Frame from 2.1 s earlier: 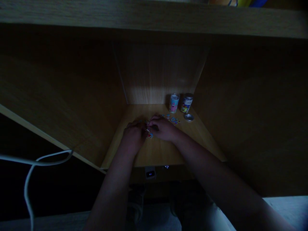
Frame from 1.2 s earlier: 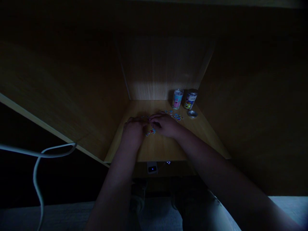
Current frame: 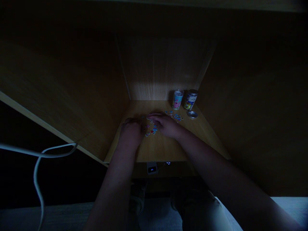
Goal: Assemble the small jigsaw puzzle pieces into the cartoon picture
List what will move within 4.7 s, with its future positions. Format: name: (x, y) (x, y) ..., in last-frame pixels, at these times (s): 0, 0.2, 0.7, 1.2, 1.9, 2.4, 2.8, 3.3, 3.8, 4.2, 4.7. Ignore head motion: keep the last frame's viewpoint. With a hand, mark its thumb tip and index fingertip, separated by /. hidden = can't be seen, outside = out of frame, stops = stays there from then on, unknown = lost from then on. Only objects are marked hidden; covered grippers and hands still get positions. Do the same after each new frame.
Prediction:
left hand: (145, 126)/(142, 127) (144, 124)/(143, 127) (148, 124)/(151, 123) (146, 125)/(146, 125) (149, 126)/(152, 125) (148, 126)/(149, 123) (149, 127)/(150, 125) stops
right hand: (153, 121)/(145, 119) (154, 123)/(144, 121) (153, 122)/(151, 123) (154, 121)/(150, 120) (152, 123)/(152, 126) (153, 121)/(153, 124) (154, 122)/(152, 124) (154, 122)/(153, 125) (155, 119)/(150, 121) (155, 123)/(153, 125) (156, 120)/(155, 122)

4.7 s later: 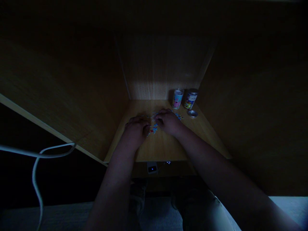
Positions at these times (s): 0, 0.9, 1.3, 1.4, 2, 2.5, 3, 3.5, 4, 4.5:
left hand: (148, 126)/(150, 126) (153, 129)/(154, 125) (154, 130)/(155, 124) (154, 131)/(155, 125) (152, 130)/(152, 123) (154, 131)/(154, 124) (155, 131)/(154, 125) (154, 130)/(152, 125) stops

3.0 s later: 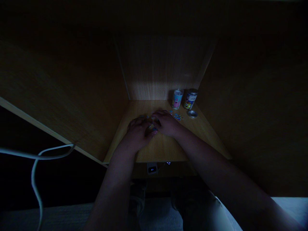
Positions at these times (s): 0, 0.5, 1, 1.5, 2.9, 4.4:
right hand: (154, 123)/(150, 119) (153, 123)/(151, 123) (155, 122)/(149, 119) (153, 122)/(149, 120) (153, 115)/(155, 114) (157, 109)/(154, 105)

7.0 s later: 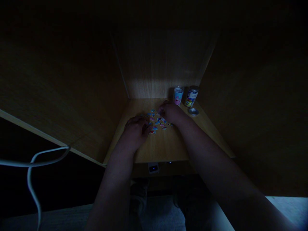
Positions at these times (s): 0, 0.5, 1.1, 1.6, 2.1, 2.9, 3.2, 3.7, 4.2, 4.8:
left hand: (150, 127)/(149, 127) (150, 127)/(149, 127) (150, 127)/(149, 127) (151, 127)/(148, 128) (150, 127)/(149, 128) (150, 127)/(149, 128) (150, 127)/(148, 128) (150, 127)/(149, 128) (151, 127)/(149, 128) (168, 130)/(168, 124)
right hand: (162, 113)/(159, 113) (160, 113)/(161, 113) (161, 111)/(162, 111) (164, 109)/(162, 110) (162, 113)/(164, 113) (158, 115)/(157, 115) (164, 110)/(158, 110) (162, 114)/(157, 115) (167, 113)/(167, 113) (177, 112)/(174, 112)

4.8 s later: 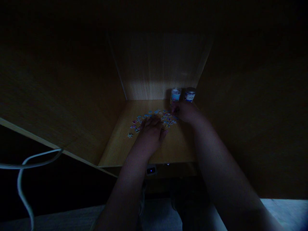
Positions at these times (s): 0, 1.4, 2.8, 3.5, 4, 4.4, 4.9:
left hand: (165, 132)/(165, 126) (163, 132)/(161, 125) (161, 130)/(158, 128) (160, 131)/(158, 128) (161, 131)/(159, 126) (161, 131)/(159, 127) (161, 131)/(158, 129)
right hand: (174, 114)/(171, 114) (165, 115)/(164, 116) (158, 115)/(155, 114) (156, 117)/(154, 110) (153, 119)/(152, 111) (153, 117)/(155, 108) (155, 114)/(155, 108)

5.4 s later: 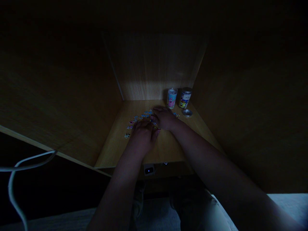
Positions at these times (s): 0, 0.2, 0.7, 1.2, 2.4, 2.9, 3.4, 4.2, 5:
left hand: (158, 131)/(155, 129) (157, 131)/(155, 129) (157, 130)/(155, 128) (156, 131)/(154, 128) (156, 131)/(154, 129) (153, 128)/(154, 127) (143, 128)/(143, 128) (145, 129)/(146, 129) (145, 130)/(146, 130)
right hand: (151, 117)/(151, 111) (152, 116)/(151, 111) (153, 109)/(152, 109) (154, 108)/(155, 108) (156, 108)/(157, 109) (158, 113)/(158, 112) (158, 118)/(157, 117) (164, 117)/(163, 115) (169, 119)/(168, 116)

